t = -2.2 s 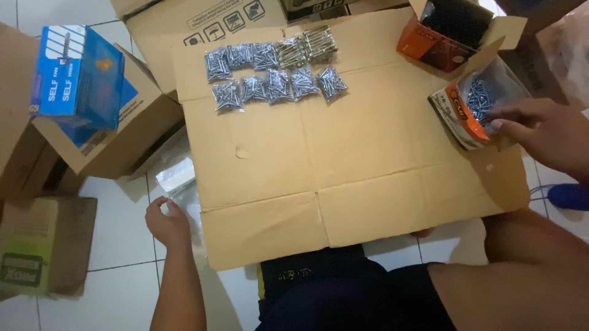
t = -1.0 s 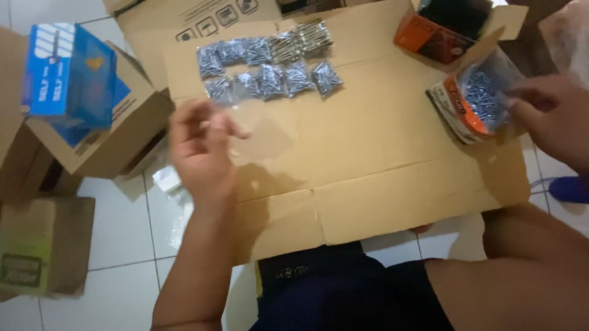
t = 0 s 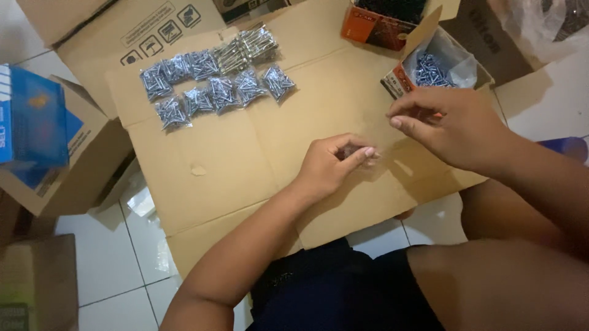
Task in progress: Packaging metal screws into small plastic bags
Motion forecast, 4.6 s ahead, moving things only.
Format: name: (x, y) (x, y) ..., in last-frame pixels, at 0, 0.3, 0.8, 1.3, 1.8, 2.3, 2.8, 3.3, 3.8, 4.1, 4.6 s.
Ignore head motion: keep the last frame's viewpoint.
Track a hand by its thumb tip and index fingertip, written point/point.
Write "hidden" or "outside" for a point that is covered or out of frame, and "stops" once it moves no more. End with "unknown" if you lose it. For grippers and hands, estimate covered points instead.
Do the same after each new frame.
small clear plastic bag: (373, 147) (372, 145) (374, 148) (377, 141) (375, 148) (390, 134) (387, 145) (392, 142) (375, 162) (380, 152) (374, 144)
left hand: (371, 151)/(375, 150) (373, 148)/(373, 151) (372, 156)/(370, 148) (371, 149)/(366, 147) (373, 156)/(374, 145) (370, 152)/(374, 143) (373, 152)/(376, 150) (372, 154)/(375, 148) (392, 180)/(389, 143) (392, 169)/(394, 148) (389, 154)/(391, 142)
right hand: (396, 121)/(391, 118) (396, 127)/(394, 119) (394, 143)/(388, 122) (404, 132)/(402, 133) (398, 158)/(386, 151) (424, 132)/(410, 122) (419, 153)/(404, 144) (428, 155)/(413, 147) (398, 179)/(388, 169) (407, 163)/(393, 156) (492, 75)/(483, 73)

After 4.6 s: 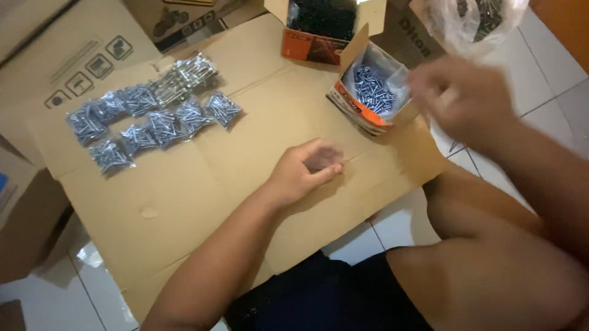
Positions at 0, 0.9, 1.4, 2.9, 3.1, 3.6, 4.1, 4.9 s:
small clear plastic bag: (326, 160) (318, 149) (317, 149) (327, 158) stops
long brass-colored screw: hidden hidden hidden (348, 130) (340, 135) (335, 149) (329, 136) (328, 154)
left hand: (341, 169)/(342, 156) (334, 160)/(332, 145) (333, 160)/(331, 144) (340, 169)/(338, 153) (340, 165)/(340, 153) (340, 168)/(342, 153) (342, 170)/(337, 150) (337, 164)/(332, 168)
right hand: (420, 85)/(413, 82) (477, 48)/(470, 35) (479, 37)/(473, 32) (353, 135)/(350, 125) (351, 142)/(347, 132) (353, 149)/(344, 145) (346, 137)/(338, 126) (344, 157)/(322, 144)

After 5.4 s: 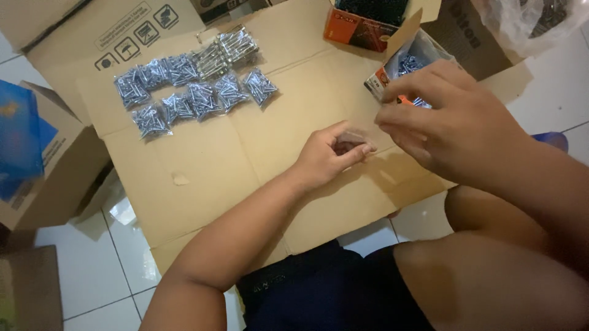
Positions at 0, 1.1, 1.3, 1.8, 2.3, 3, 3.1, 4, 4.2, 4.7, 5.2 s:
small clear plastic bag: (356, 140) (358, 127) (360, 130) (365, 127) (366, 123) (368, 112) (367, 116) (363, 128) (361, 129) (358, 129) (358, 138)
long brass-colored screw: (354, 142) (363, 123) (363, 125) (365, 132) (365, 131) (364, 128) (366, 130) (361, 133) (361, 133) (360, 131) (360, 137)
left hand: (370, 150)/(367, 145) (359, 136)/(362, 132) (365, 138)/(367, 132) (357, 131)/(359, 129) (352, 129)/(357, 124) (356, 131)/(355, 133) (357, 132)/(360, 130) (362, 137)/(362, 134) (363, 139)/(364, 136) (359, 133)/(359, 129) (358, 140)/(358, 138)
right hand: (384, 126)/(382, 118) (366, 144)/(372, 125) (369, 144)/(372, 135) (380, 139)/(382, 131) (376, 133)/(382, 130) (385, 121)/(381, 85) (393, 114)/(390, 77) (402, 133)/(397, 117) (400, 129)/(394, 119) outside (528, 35)/(523, 18)

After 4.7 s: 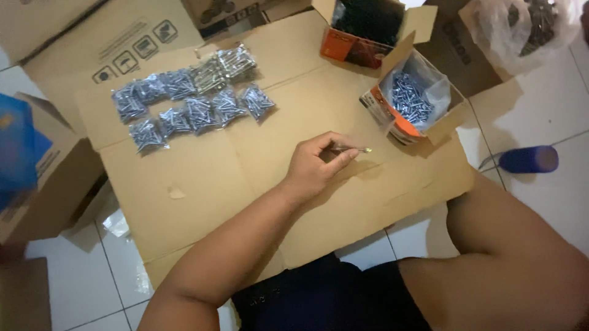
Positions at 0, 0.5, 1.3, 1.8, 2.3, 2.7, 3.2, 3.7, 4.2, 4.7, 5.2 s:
small clear plastic bag: (355, 147) (355, 156) (355, 155) (352, 155) (351, 155) (356, 157) (357, 159) (374, 159) (365, 161) (364, 163) (359, 157)
long brass-colored screw: (357, 149) (357, 155) (355, 154) (353, 152) (352, 154) (356, 154) (358, 157) (364, 163) (360, 165) (360, 162) (356, 154)
long brass-colored screw: hidden hidden hidden hidden (524, 24) (426, 113) (397, 131) (393, 148) (383, 149) (376, 155) (373, 156)
left hand: (356, 151)/(356, 148) (355, 158)/(355, 156) (354, 156)/(353, 154) (353, 155)/(352, 149) (353, 157)/(353, 151) (356, 157)/(355, 154) (359, 161)/(360, 157) (362, 166)/(365, 159) (363, 167)/(368, 162) (362, 166)/(369, 160) (358, 160)/(362, 155)
right hand: (545, 22)/(541, 16) (519, 58)/(513, 41) (514, 59)/(522, 57) unknown

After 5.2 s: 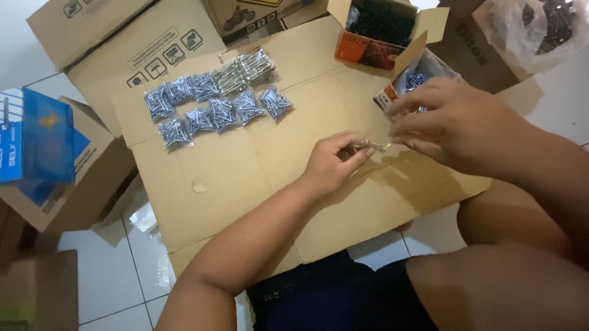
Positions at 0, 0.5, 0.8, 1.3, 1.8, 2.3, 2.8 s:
left hand: (372, 152)/(376, 147) (373, 151)/(370, 153) (368, 144)/(371, 139) (370, 148)/(369, 135) (372, 150)/(373, 140) (370, 148)/(376, 142) (370, 149)/(378, 143)
right hand: (402, 146)/(394, 136) (397, 146)/(391, 131) (400, 128)/(391, 115) (382, 144)/(379, 143) (385, 143)/(382, 135) (381, 149)/(380, 143) (391, 151)/(385, 108)

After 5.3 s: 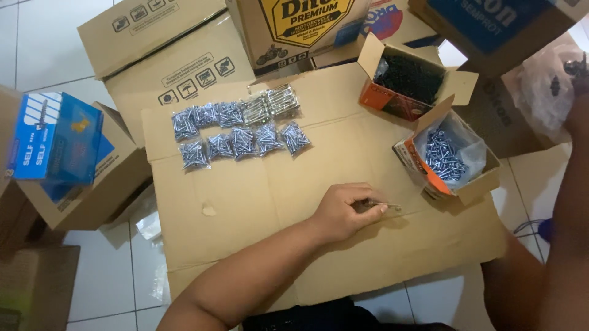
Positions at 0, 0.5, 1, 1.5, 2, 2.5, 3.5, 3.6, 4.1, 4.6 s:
small clear plastic bag: (385, 210) (385, 207) (382, 209) (381, 205) (384, 211) (386, 211) (393, 212) (393, 211) (393, 208) (397, 207)
long brass-colored screw: hidden hidden (575, 102) (456, 161) (443, 178) (431, 197) (393, 202) (392, 202) (398, 200) (397, 198)

